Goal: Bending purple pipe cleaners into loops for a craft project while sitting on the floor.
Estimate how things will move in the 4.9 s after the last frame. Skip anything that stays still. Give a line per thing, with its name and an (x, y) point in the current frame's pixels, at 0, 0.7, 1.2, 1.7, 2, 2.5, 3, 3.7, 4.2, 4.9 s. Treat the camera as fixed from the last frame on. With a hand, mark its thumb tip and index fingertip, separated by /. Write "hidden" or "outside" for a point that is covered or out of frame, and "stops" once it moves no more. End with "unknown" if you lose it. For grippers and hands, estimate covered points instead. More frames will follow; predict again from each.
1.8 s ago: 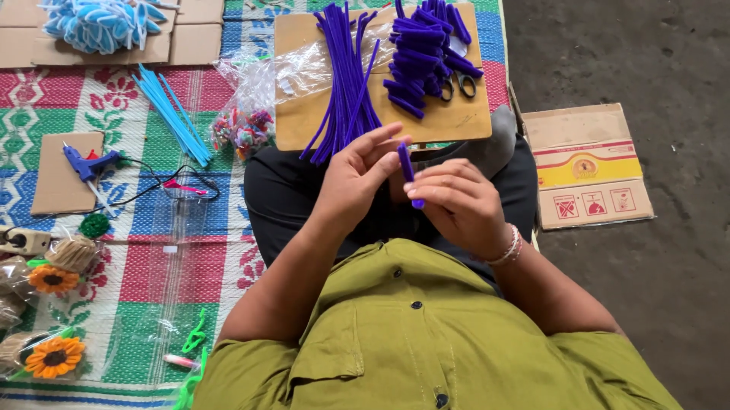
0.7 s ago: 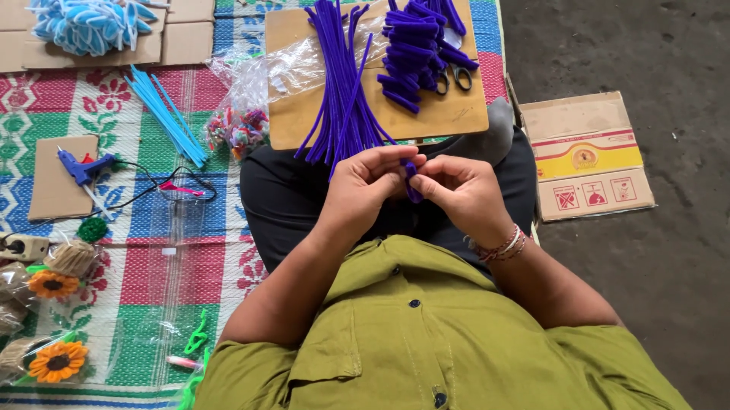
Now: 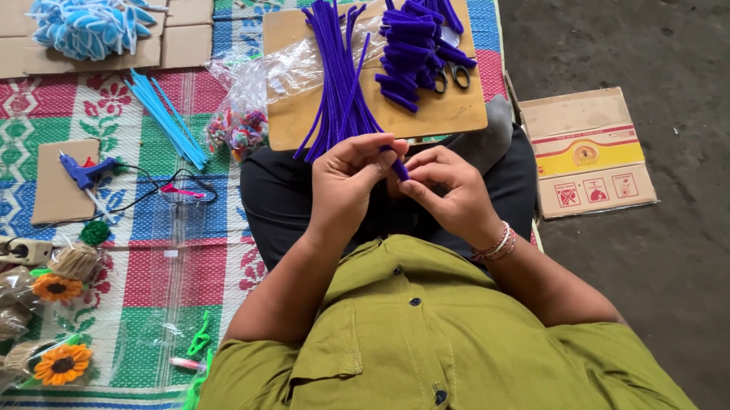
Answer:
purple pipe cleaner: (350, 102) (350, 102) (350, 102) (350, 102) (348, 117) (357, 145) (363, 175) (374, 180) (374, 175) (364, 163)
left hand: (394, 156)/(391, 134) (400, 165)/(400, 144) (381, 163)/(387, 155) (358, 180)/(369, 174) (364, 183)/(373, 177) (375, 193)/(388, 190) (351, 153)/(359, 142) (368, 157)/(379, 151) (366, 157)/(376, 158) (346, 143)/(353, 144)
right hand: (403, 184)/(405, 182) (399, 187)/(402, 172) (423, 79)/(425, 73) (376, 89)/(368, 91) (360, 131)/(346, 129) (373, 171)/(368, 164) (380, 215)/(383, 218) (387, 201)/(383, 207) (385, 202)/(385, 211) (392, 207)/(390, 202)

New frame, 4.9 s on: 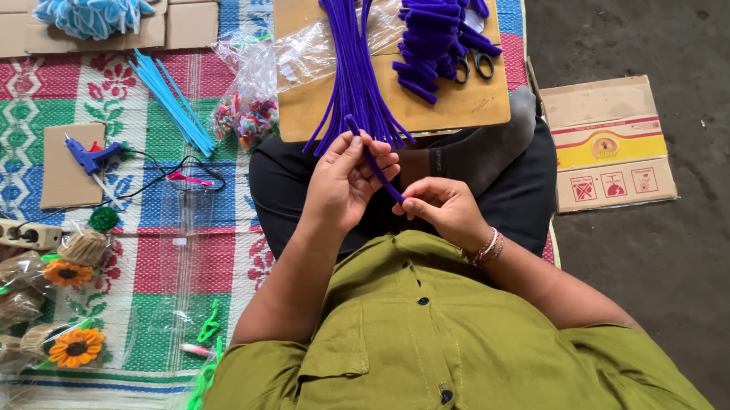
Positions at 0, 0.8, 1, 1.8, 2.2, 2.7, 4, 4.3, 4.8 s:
purple pipe cleaner: (375, 165) (377, 174) (386, 187) (411, 175) (410, 171) (410, 177) hidden hidden hidden
left hand: (355, 139)/(363, 139) (360, 137)/(368, 133) (378, 147)/(383, 145) (406, 169)/(416, 156) (412, 169)/(420, 161) (414, 169)/(421, 165) (362, 148)/(365, 135) (379, 152)/(375, 135) (381, 154)/(374, 132)
right hand: (402, 204)/(401, 199) (405, 206)/(395, 198) (398, 200)/(385, 196) (400, 194)/(406, 205) (403, 196)/(408, 203) (405, 196)/(402, 194) (425, 24)/(422, 33) (383, 124)/(391, 119) (386, 114)/(386, 109)

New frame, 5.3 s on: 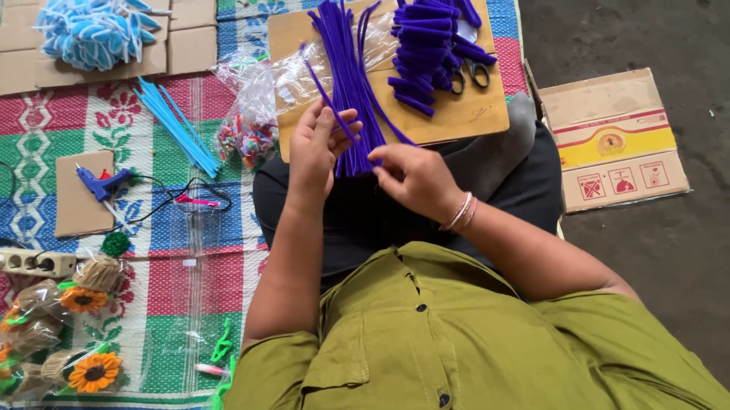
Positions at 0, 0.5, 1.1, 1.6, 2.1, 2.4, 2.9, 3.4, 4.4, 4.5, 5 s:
purple pipe cleaner: (341, 121) (349, 193) (389, 206) (399, 193) (367, 162) (368, 167) (374, 160) (379, 172) (396, 172) (397, 171) (403, 159)
left hand: (323, 111)/(326, 96) (284, 103)/(291, 91) (365, 129)/(383, 119) (389, 142)/(406, 130) (329, 128)/(345, 137) (324, 124)/(335, 135) (331, 124)/(361, 119) (347, 122)/(373, 114) (386, 133)/(412, 128) (389, 136)/(415, 130) (399, 145)/(428, 139)
right hand: (377, 171)/(369, 155) (405, 230)/(387, 241) (392, 180)/(391, 175) (399, 183)/(399, 180) (396, 192)/(395, 195) (399, 198)/(397, 206) (404, 193)/(396, 188) (401, 203)/(393, 186) (398, 191)/(395, 187) (404, 188)/(405, 190) (406, 181)/(406, 188)

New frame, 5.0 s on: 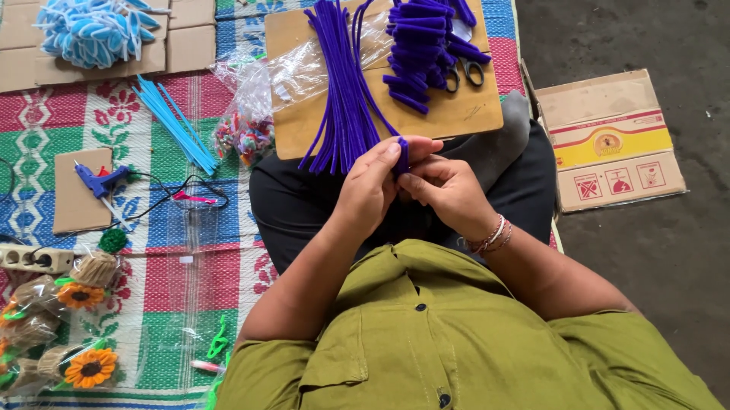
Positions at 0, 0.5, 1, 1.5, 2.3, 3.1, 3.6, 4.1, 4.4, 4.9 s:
purple pipe cleaner: hidden hidden hidden hidden hidden (368, 89) (383, 78) (412, 59) (414, 61) (428, 62)
left hand: (397, 144)/(426, 138) (406, 143)/(427, 151) (420, 160)/(439, 170) (400, 147)/(423, 167) (386, 151)/(374, 133) (390, 170)/(381, 125) (394, 162)/(382, 128) (390, 149)/(377, 121) (394, 152)/(382, 121) (406, 158)/(386, 125)
right hand: (405, 180)/(405, 187) (399, 182)/(402, 179) (408, 187)/(406, 185) (408, 176)/(408, 181) (456, 14)/outside (387, 127)/(390, 121) (391, 108)/(390, 106) (421, 92)/(416, 95) (424, 90)/(418, 91) (432, 87)/(427, 81)

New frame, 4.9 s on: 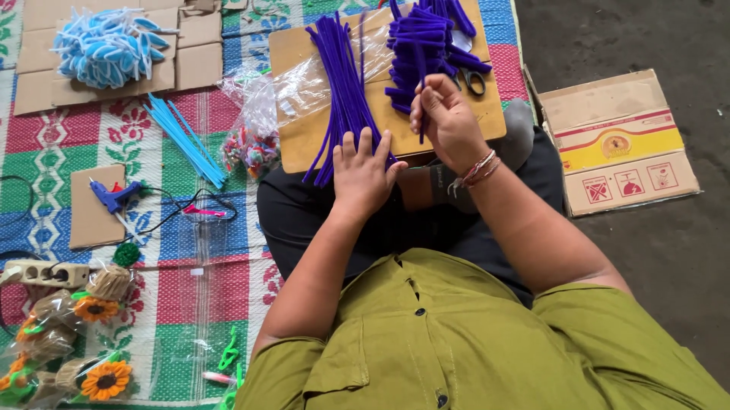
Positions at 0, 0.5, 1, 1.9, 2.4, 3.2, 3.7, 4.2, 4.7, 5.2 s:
purple pipe cleaner: (421, 68) (350, 123) (336, 168) (356, 184) (406, 172) (387, 196) (396, 197) (402, 203) (378, 177) (382, 182)
left hand: (404, 163)/(383, 131) (336, 125)/(343, 99) (305, 114)/(319, 107) (264, 108)/(310, 107) (290, 117)/(335, 143) (311, 127)/(317, 123) (376, 141)/(390, 131) (385, 146)/(404, 145) (331, 132)/(349, 138) (342, 133)/(350, 140)
right hand: (427, 93)/(421, 88) (395, 143)/(393, 140) (403, 208)/(398, 202) (425, 227)/(418, 231) (485, 198)/(482, 198) (446, 191)/(440, 186) (401, 181)/(400, 169) (398, 181)/(398, 179) (406, 195)/(406, 212) (412, 209)/(407, 209)

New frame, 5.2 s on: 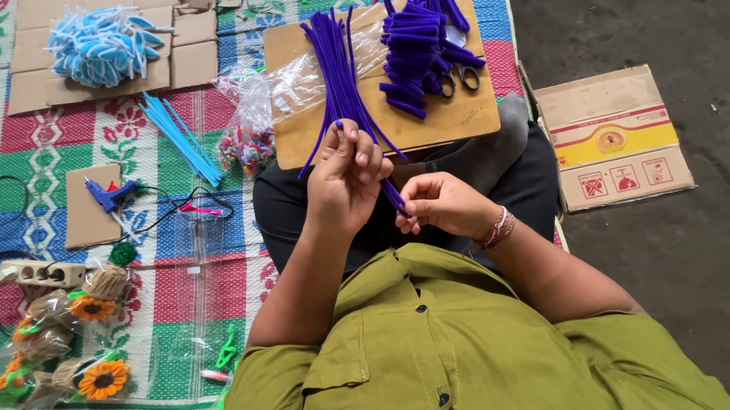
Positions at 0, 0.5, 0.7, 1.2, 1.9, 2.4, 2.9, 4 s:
purple pipe cleaner: (380, 179) (376, 172) (379, 179) (397, 191) (393, 165) (398, 156) (395, 154) (390, 129)
left hand: (340, 130)/(348, 137) (342, 127)/(353, 129) (349, 121)/(363, 124) (380, 137)/(388, 140) (381, 133)/(396, 134) (390, 139)/(410, 143) (395, 141)/(414, 154) (381, 139)/(385, 119)
right hand: (410, 206)/(405, 206) (405, 209)/(399, 208) (407, 205)/(391, 188) (403, 192)/(385, 194) (392, 186)/(391, 181) (400, 186)/(397, 191) (395, 180)/(397, 180) (407, 138)/(408, 142)

